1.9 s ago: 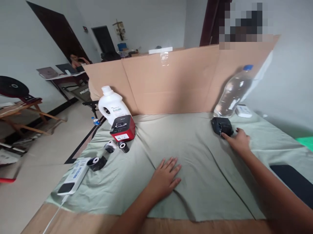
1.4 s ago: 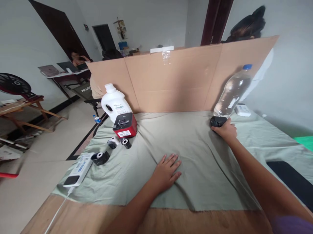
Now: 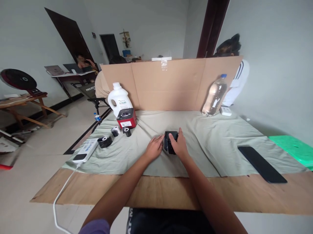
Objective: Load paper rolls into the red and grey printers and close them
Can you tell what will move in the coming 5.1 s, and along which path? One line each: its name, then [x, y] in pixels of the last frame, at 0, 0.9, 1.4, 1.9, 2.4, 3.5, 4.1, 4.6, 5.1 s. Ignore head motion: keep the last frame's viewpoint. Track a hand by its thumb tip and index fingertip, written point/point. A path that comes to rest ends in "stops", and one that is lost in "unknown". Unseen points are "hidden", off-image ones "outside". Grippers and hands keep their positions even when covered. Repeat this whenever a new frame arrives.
black paper roll with white core: hidden hidden hidden hidden hidden [175, 138] [174, 136] [156, 125] [139, 130]
left hand: [161, 144]/[165, 135] [159, 144]/[166, 139] [160, 144]/[165, 139] [162, 145]/[166, 136] [162, 146]/[164, 136] [162, 145]/[165, 136] [163, 145]/[166, 136] [163, 145]/[166, 136] [140, 129]/[136, 122]
right hand: [170, 134]/[179, 128] [177, 133]/[181, 128] [177, 133]/[180, 128] [185, 135]/[179, 134] [179, 132]/[176, 130] [173, 130]/[170, 130] [177, 136]/[173, 135] [159, 121]/[159, 122] [144, 126]/[143, 130]

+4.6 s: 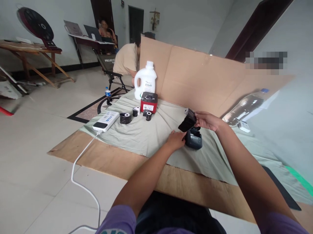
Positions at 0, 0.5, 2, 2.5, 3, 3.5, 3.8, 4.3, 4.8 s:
black paper roll with white core: [189, 118] [169, 118] [173, 128] [172, 130] [163, 131] [171, 130] [175, 127] [175, 121] [173, 123]
left hand: [184, 140]/[187, 133] [170, 117]/[167, 109] [177, 136]/[173, 118] [172, 139]/[173, 124] [159, 136]/[165, 129] [167, 135]/[176, 127] [172, 132]/[182, 125] [173, 123]/[175, 119] [171, 125]/[174, 121]
right hand: [193, 116]/[192, 116] [174, 115]/[171, 119] [186, 129]/[182, 126] [185, 130]/[182, 127] [178, 137]/[176, 135] [173, 132]/[168, 127] [174, 127]/[170, 124] [174, 121]/[173, 121] [171, 124]/[172, 123]

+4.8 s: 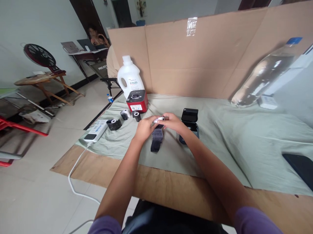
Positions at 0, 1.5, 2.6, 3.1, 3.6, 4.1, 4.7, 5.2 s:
left hand: [158, 123]/[161, 117] [159, 125]/[162, 119] [161, 127]/[163, 119] [162, 127]/[163, 123] [163, 128]/[162, 122] [160, 127]/[160, 125] [161, 128]/[162, 122] [160, 127]/[160, 125]
right hand: [158, 122]/[160, 121] [161, 123]/[161, 120] [167, 125]/[163, 123] [166, 124]/[161, 123] [164, 129]/[165, 129] [160, 127]/[161, 128] [164, 126]/[160, 117] [161, 125]/[159, 121]

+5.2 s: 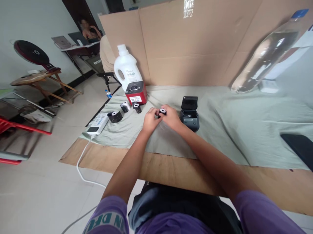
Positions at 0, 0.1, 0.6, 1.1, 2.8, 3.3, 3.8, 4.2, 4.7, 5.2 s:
black paper roll with white core: [161, 113] [162, 113] [161, 112] [162, 113] [126, 112] stops
black paper roll with white core: [137, 108] [137, 108] [137, 108] [137, 108] [137, 108] [137, 108] [137, 107] [147, 102] [181, 112] [187, 111]
left hand: [160, 117]/[161, 115] [161, 116]/[160, 114] [156, 111]/[159, 109] [160, 111]/[160, 108] unknown
right hand: [162, 115]/[160, 111] [163, 115]/[160, 108] [161, 114]/[160, 107] [161, 117]/[160, 112] [127, 116]/[125, 108] [137, 115]/[146, 108] [134, 111]/[134, 106] [147, 102]/[149, 94] [178, 113]/[177, 101] [185, 111]/[183, 102]

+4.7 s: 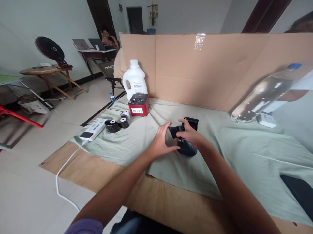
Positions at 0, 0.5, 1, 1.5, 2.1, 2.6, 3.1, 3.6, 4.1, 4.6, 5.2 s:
black paper roll with white core: [179, 133] [187, 133] [190, 130] [189, 134] [191, 135] hidden hidden hidden hidden hidden hidden
left hand: [179, 147]/[172, 122] [191, 139]/[185, 125] [189, 143]/[187, 133] [185, 141]/[190, 141] [185, 142]/[191, 141] [185, 144]/[192, 143] [185, 130]/[189, 125] [186, 134]/[187, 135] [183, 134]/[187, 126] [186, 137]/[184, 137] [183, 134]/[186, 128]
right hand: [177, 134]/[177, 120] [184, 133]/[183, 122] [191, 127]/[187, 128] [190, 133]/[184, 132] [196, 122]/[195, 120] [194, 132]/[193, 131] [195, 136]/[193, 130] stops

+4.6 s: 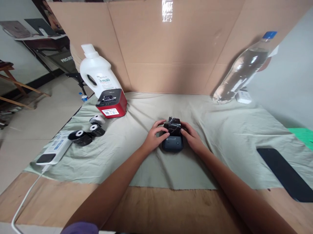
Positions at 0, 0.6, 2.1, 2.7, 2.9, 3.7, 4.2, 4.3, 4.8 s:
red and black printer: [112, 103] [112, 103] [112, 103] [112, 103] [112, 103] [109, 102] [140, 106] [144, 108] [149, 110]
dark grey printer: [173, 136] [173, 137] [204, 109] [211, 104] [208, 104] [212, 106] stops
left hand: [169, 133]/[168, 133] [166, 131]/[169, 123] [162, 129]/[157, 117] [163, 129]/[160, 118] [150, 118]/[150, 111] [100, 106]/[97, 100] [133, 110]/[132, 103] [138, 111]/[137, 105] [141, 111]/[137, 105]
right hand: [180, 129]/[177, 123] [180, 131]/[178, 122] [198, 118]/[220, 100] [205, 109]/[225, 95] [196, 106]/[214, 91] [109, 112]/[122, 92] [140, 112]/[146, 94] [145, 115]/[150, 98] [148, 119]/[167, 100]

